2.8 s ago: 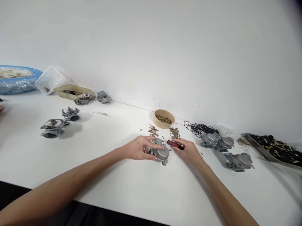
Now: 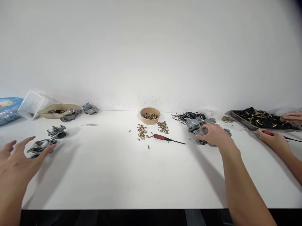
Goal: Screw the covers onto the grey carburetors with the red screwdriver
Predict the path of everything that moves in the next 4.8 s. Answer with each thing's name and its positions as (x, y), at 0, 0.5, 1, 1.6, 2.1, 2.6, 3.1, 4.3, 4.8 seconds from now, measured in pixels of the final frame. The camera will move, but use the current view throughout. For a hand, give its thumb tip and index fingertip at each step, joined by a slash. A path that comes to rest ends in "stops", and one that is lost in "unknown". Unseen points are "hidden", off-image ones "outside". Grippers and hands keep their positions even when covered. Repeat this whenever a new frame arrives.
grey carburetor body: (40, 148) (40, 150) (101, 142) (142, 146) stops
grey carburetor cover: (89, 108) (89, 108) (89, 108) (89, 108) (90, 106) (92, 109) (122, 119) (115, 130) (129, 131)
right hand: (196, 134)/(201, 131) (195, 132)/(201, 127) (189, 123)/(191, 117) (153, 150)/(148, 146) (152, 147)/(150, 149) (155, 143)/(155, 147) (155, 142)/(156, 146) (157, 145)/(157, 148) (158, 144)/(157, 148)

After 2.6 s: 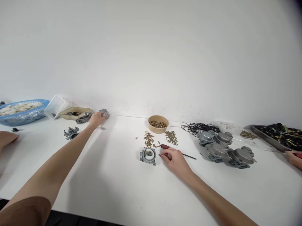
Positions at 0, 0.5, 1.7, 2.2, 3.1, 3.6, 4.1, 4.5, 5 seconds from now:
grey carburetor cover: (103, 114) (129, 126) (122, 136) (137, 138) (149, 152) stops
left hand: (109, 116)/(105, 117) (129, 124)/(128, 128) (127, 140)/(127, 133) (143, 143)/(140, 133) (155, 156)/(149, 146) (153, 161)/(156, 145) (152, 166)/(157, 145) stops
right hand: (162, 154)/(161, 159) (162, 154)/(163, 158) (164, 157)/(164, 161) (165, 156)/(164, 160) (165, 154)/(163, 156) (164, 153)/(162, 153) (160, 156)/(157, 157) (160, 158)/(156, 159) (159, 159)/(155, 162)

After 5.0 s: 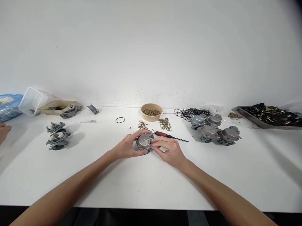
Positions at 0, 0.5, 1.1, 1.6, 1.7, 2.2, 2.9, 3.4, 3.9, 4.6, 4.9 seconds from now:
red-handled screwdriver: (169, 136) (169, 136) (169, 136) (169, 136) (169, 136) (169, 136) (169, 136) (163, 135) (164, 103) (151, 116) (150, 117)
left hand: (147, 152)/(151, 133) (131, 126)/(131, 123) (132, 128)/(133, 129) (135, 137)/(139, 139) (135, 137)/(139, 139) (136, 139)/(139, 140) (137, 143)/(141, 134) (146, 150)/(151, 134) (147, 153)/(151, 139) stops
right hand: (153, 145)/(150, 148) (156, 144)/(153, 139) (160, 139)/(156, 136) (160, 140)/(155, 132) (157, 144)/(152, 132) (155, 149)/(148, 139) (158, 144)/(151, 138) (163, 135)/(160, 134) (162, 106)/(167, 83) (152, 122)/(154, 102) (152, 123)/(153, 104)

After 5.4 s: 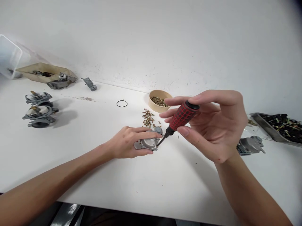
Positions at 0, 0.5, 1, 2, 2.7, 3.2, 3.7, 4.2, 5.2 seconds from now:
red-handled screwdriver: (179, 120) (178, 111) (179, 122) (183, 122) (182, 125) (178, 123) (179, 121) (177, 124) (179, 125)
right hand: (175, 131)/(195, 103) (180, 115)/(187, 88) (172, 133)/(184, 102) (176, 132)/(180, 98) (173, 134)/(185, 107) (173, 131)/(174, 104) (172, 133)/(181, 104) (172, 131)/(173, 104) (170, 134)/(174, 111)

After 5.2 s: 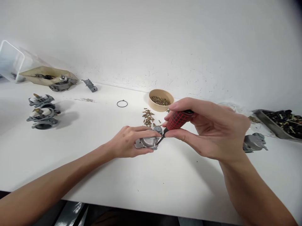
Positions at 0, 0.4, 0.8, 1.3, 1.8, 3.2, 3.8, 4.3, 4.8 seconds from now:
red-handled screwdriver: hidden hidden hidden hidden hidden hidden hidden (197, 124) (174, 149)
grey carburetor cover: (150, 138) (148, 135) (152, 138) (153, 138) (153, 139) (155, 140) (156, 139) (155, 141) (155, 141)
left hand: (152, 149)/(159, 136) (150, 146)/(154, 128) (151, 150)/(158, 129) (153, 151)/(156, 134) (155, 152)/(157, 131) (153, 151)/(161, 133) stops
right hand: (168, 133)/(170, 109) (180, 117)/(200, 89) (166, 129)/(181, 98) (162, 131)/(164, 102) (159, 139)/(155, 123) (162, 139)/(157, 112) (160, 127)/(164, 106) (184, 116)/(188, 103) (172, 136)/(162, 128)

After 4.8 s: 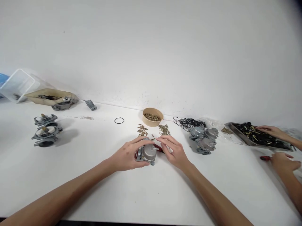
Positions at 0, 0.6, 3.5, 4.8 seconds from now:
grey carburetor body: (147, 153) (166, 145) (223, 151) (223, 151)
grey carburetor cover: (149, 151) (170, 144) (225, 147) (225, 147)
grey carburetor body: (46, 120) (46, 120) (55, 121) (151, 156)
grey carburetor body: (47, 136) (47, 136) (45, 135) (139, 156)
left hand: (148, 163)/(154, 144) (144, 146)/(147, 134) (63, 117)/(55, 117) (149, 162)/(154, 139)
right hand: (162, 146)/(155, 140) (168, 153)/(166, 141) (195, 135)/(190, 134) (147, 166)/(145, 147)

